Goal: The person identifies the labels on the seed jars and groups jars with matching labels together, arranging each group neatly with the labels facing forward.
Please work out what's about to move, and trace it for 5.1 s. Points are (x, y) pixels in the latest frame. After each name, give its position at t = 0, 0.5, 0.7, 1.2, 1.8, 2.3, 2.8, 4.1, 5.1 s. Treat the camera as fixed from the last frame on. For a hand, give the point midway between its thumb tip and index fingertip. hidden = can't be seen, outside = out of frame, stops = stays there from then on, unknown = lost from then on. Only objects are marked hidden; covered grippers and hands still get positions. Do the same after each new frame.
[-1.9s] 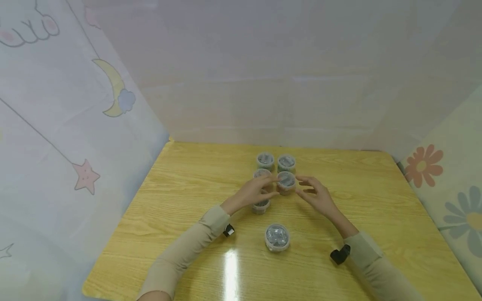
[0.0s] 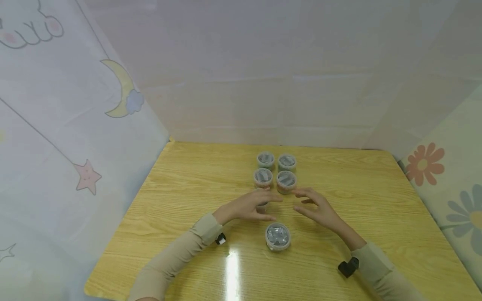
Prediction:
clear lidded seed jar with purple label: (277, 237) (277, 237) (277, 237) (277, 237) (277, 237) (277, 236) (278, 233) (277, 219) (276, 202)
left hand: (284, 211) (282, 217) (281, 219) (279, 225) (278, 232) (278, 235) (280, 231) (279, 219) (276, 200)
right hand: (300, 202) (298, 207) (297, 211) (295, 219) (293, 230) (290, 237) (290, 234) (289, 221) (287, 204)

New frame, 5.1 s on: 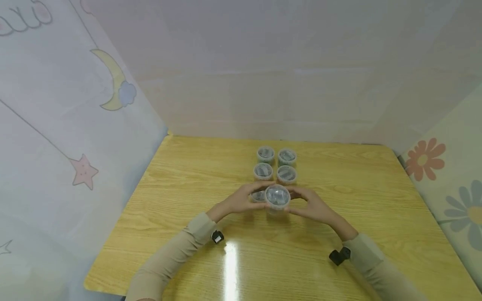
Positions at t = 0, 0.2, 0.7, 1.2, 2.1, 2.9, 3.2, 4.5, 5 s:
clear lidded seed jar with purple label: (277, 198) (277, 194) (276, 185) (276, 183) (278, 181) (279, 178) stops
left hand: (277, 196) (278, 192) (278, 185) (277, 181) (278, 180) (279, 178) stops
right hand: (288, 200) (288, 196) (287, 188) (287, 185) (289, 180) (289, 178) stops

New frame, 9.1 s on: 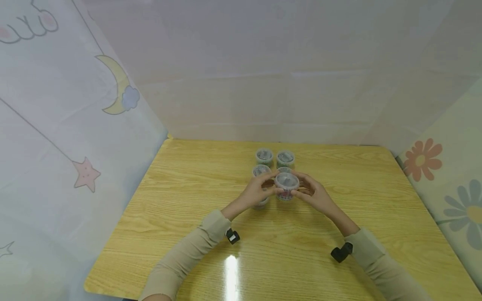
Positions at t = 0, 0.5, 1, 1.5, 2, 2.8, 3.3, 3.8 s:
clear lidded seed jar with purple label: (286, 185) (287, 188) (287, 190) (287, 193) (286, 195) (286, 198) stops
left hand: (286, 182) (286, 185) (287, 187) (287, 189) (288, 192) (287, 195) (287, 197) (287, 199)
right hand: (299, 183) (299, 186) (298, 188) (299, 191) (297, 192) (297, 196) stops

